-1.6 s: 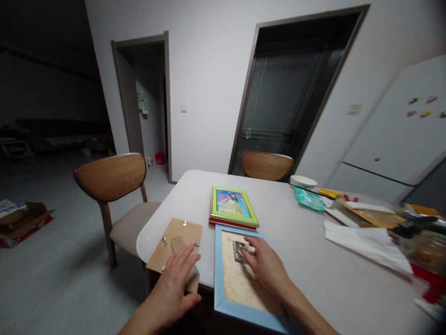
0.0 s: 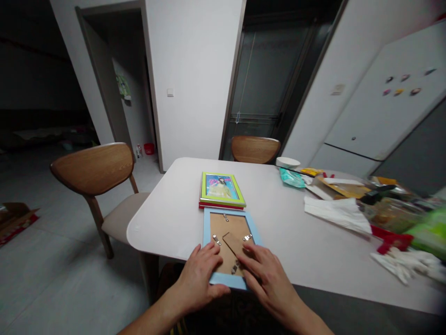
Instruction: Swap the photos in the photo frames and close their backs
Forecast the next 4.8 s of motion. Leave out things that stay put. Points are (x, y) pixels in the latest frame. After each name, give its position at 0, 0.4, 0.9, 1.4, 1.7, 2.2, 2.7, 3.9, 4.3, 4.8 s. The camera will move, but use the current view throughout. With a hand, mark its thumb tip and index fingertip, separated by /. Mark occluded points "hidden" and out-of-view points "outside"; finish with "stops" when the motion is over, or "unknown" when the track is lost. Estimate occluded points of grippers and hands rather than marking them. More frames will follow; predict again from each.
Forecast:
light blue photo frame: (232, 247) (232, 246) (234, 248) (231, 245) (230, 244) (230, 246) (230, 245) (232, 250) (231, 249) (254, 230)
brown backing board with stand: (231, 244) (231, 243) (233, 245) (229, 241) (229, 241) (229, 245) (228, 244) (230, 247) (230, 247) (250, 228)
left hand: (229, 297)/(225, 264) (225, 294)/(220, 274) (225, 293)/(220, 273) (224, 294)/(219, 272) (224, 293)/(219, 272) (224, 294)/(218, 272) (224, 294)/(219, 271) (236, 303)/(237, 269) (232, 299)/(233, 267) (266, 284)/(252, 268)
right hand: (246, 270)/(236, 257) (243, 284)/(230, 272) (249, 241)/(245, 237) (231, 241)/(225, 235) (218, 245)/(210, 244) (226, 216)/(225, 220) (222, 211)/(225, 211) (223, 215)/(226, 218) (231, 210)/(232, 215) (250, 233)/(235, 231)

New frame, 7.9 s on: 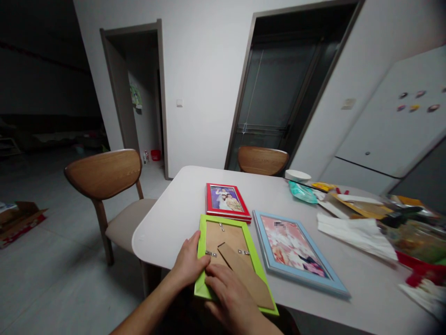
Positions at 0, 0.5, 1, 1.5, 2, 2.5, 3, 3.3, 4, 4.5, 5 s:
lime green photo frame: (231, 259) (231, 259) (229, 259) (230, 259) (231, 261) (229, 258) (231, 260) (232, 265) (233, 263) (239, 263) (242, 263)
brown backing board with stand: (231, 256) (230, 257) (228, 257) (228, 258) (231, 259) (228, 256) (230, 257) (229, 254) (179, 239) (166, 241) (166, 241)
photo of a woman in a yellow dress: (229, 198) (229, 198) (229, 198) (229, 198) (229, 198) (229, 198) (229, 198) (229, 198) (229, 198) (236, 260) (232, 242)
left hand: (206, 256)/(204, 231) (205, 258)/(203, 233) (205, 258)/(203, 233) (205, 258)/(203, 233) (205, 258)/(204, 234) (205, 259)/(202, 234) (205, 258)/(202, 234) (210, 250)/(209, 242) (168, 229)/(169, 234) (208, 268)/(208, 245) (247, 253)/(232, 214)
right hand: (213, 297)/(202, 280) (248, 250)/(241, 248) (228, 233)/(224, 233) (220, 230)/(218, 228) (212, 249)/(210, 250) (235, 285)/(226, 281) (233, 267)/(226, 249) (237, 260)/(227, 244) (249, 251)/(248, 240) (255, 245)/(253, 227) (252, 228)/(256, 209)

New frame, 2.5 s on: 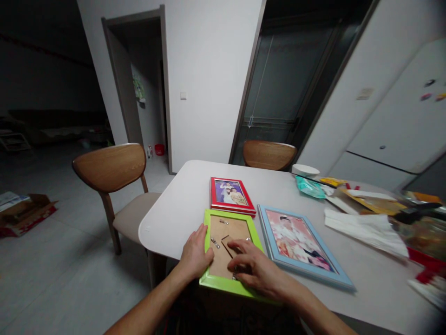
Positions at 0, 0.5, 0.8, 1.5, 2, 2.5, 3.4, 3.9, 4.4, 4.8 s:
lime green photo frame: (234, 248) (235, 250) (238, 255) (238, 254) (243, 254) (246, 251) (237, 254) stops
brown backing board with stand: (233, 247) (235, 248) (235, 245) (184, 229) (172, 230) stops
photo of a woman in a yellow dress: hidden hidden hidden (236, 252) (240, 251) (237, 234) (203, 243) (207, 242) (245, 245) (252, 242)
left hand: (209, 250)/(207, 226) (209, 249)/(206, 226) (215, 241)/(213, 234) (173, 221)/(174, 226) (212, 258)/(212, 236) (252, 244)/(237, 206) (184, 235)/(181, 219) (200, 235)/(200, 229) (231, 248)/(231, 242) (219, 251)/(217, 240)
right hand: (239, 275)/(230, 271) (237, 258)/(230, 241) (241, 252)/(232, 236) (253, 243)/(253, 233) (260, 238)/(257, 221) (257, 220)/(262, 202) (251, 240)/(249, 232) (230, 238)/(226, 229) (229, 228)/(221, 226) (256, 223)/(254, 220)

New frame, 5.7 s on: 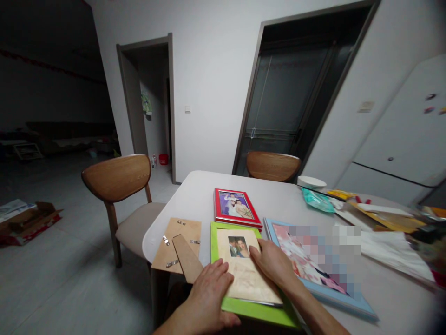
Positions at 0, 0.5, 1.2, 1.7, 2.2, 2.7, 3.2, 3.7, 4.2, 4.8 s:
lime green photo frame: (247, 269) (247, 269) (247, 269) (244, 266) (244, 266) (242, 261) stops
brown backing board with stand: (178, 245) (180, 246) (212, 249) (243, 264) (245, 264) (240, 258) (242, 259) (241, 258) stops
photo of a woman in a yellow dress: (245, 263) (242, 264) (245, 246) hidden hidden hidden hidden hidden hidden hidden
left hand: (240, 333)/(237, 278) (177, 280)/(181, 249) (208, 283)/(206, 257) (237, 298)/(236, 282) (240, 324)/(234, 292) (231, 310)/(227, 285) (230, 310)/(227, 287) (229, 309)/(225, 285) stops
right hand: (252, 244)/(253, 246) (228, 250)/(226, 242) (234, 274)/(224, 251) (261, 289)/(251, 273) (262, 265)/(256, 257) (259, 260)/(256, 263) (240, 287)/(233, 289) (233, 268)/(226, 262) (222, 258)/(218, 257) (230, 227)/(232, 229)

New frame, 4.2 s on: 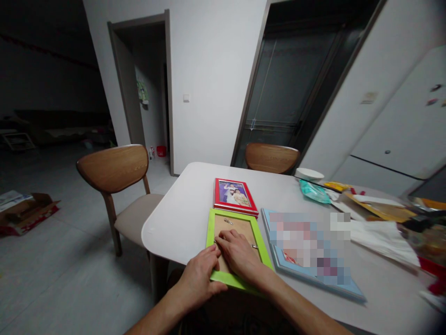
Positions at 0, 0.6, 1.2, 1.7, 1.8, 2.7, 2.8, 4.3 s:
lime green photo frame: (238, 248) (240, 250) (240, 254) (239, 247) (239, 246) (293, 235) (290, 232) (314, 247)
brown backing board with stand: (238, 246) (238, 248) (239, 251) (238, 245) (239, 243) (280, 226) hidden hidden
photo of a woman in a yellow dress: hidden hidden hidden hidden hidden hidden (289, 227) (313, 245)
left hand: (225, 293)/(223, 272) (225, 293)/(222, 271) (235, 299)/(231, 275) (230, 296)/(228, 275) (230, 295)/(229, 275) (290, 257)/(266, 226) (292, 247)/(270, 214) (225, 213)/(223, 203)
right hand: (220, 246)/(217, 245) (228, 217)/(230, 219) (246, 236)/(242, 238) (248, 278)/(233, 277) (249, 279)/(234, 279) unknown

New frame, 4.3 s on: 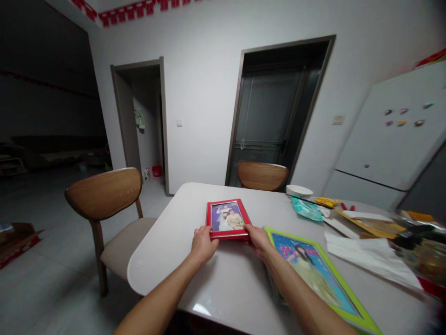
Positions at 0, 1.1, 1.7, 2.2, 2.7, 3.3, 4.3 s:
red photo frame: (228, 219) (228, 280) (228, 281) (228, 283) (227, 281) (228, 282) (233, 298)
brown backing board with stand: hidden (228, 277) (227, 279) (226, 281) (226, 277) (226, 277) (220, 267)
left hand: (218, 240)/(215, 228) (203, 275)/(202, 247) (203, 279)/(201, 251) (202, 278)/(199, 251) (202, 275)/(199, 252) (202, 278)/(199, 252) (203, 258)/(204, 257)
right hand: (245, 224)/(243, 227) (203, 325)/(191, 297) (245, 269)/(242, 273) (222, 250)/(221, 250) (208, 263)/(208, 263) (230, 308)/(220, 300) (226, 270)/(221, 253)

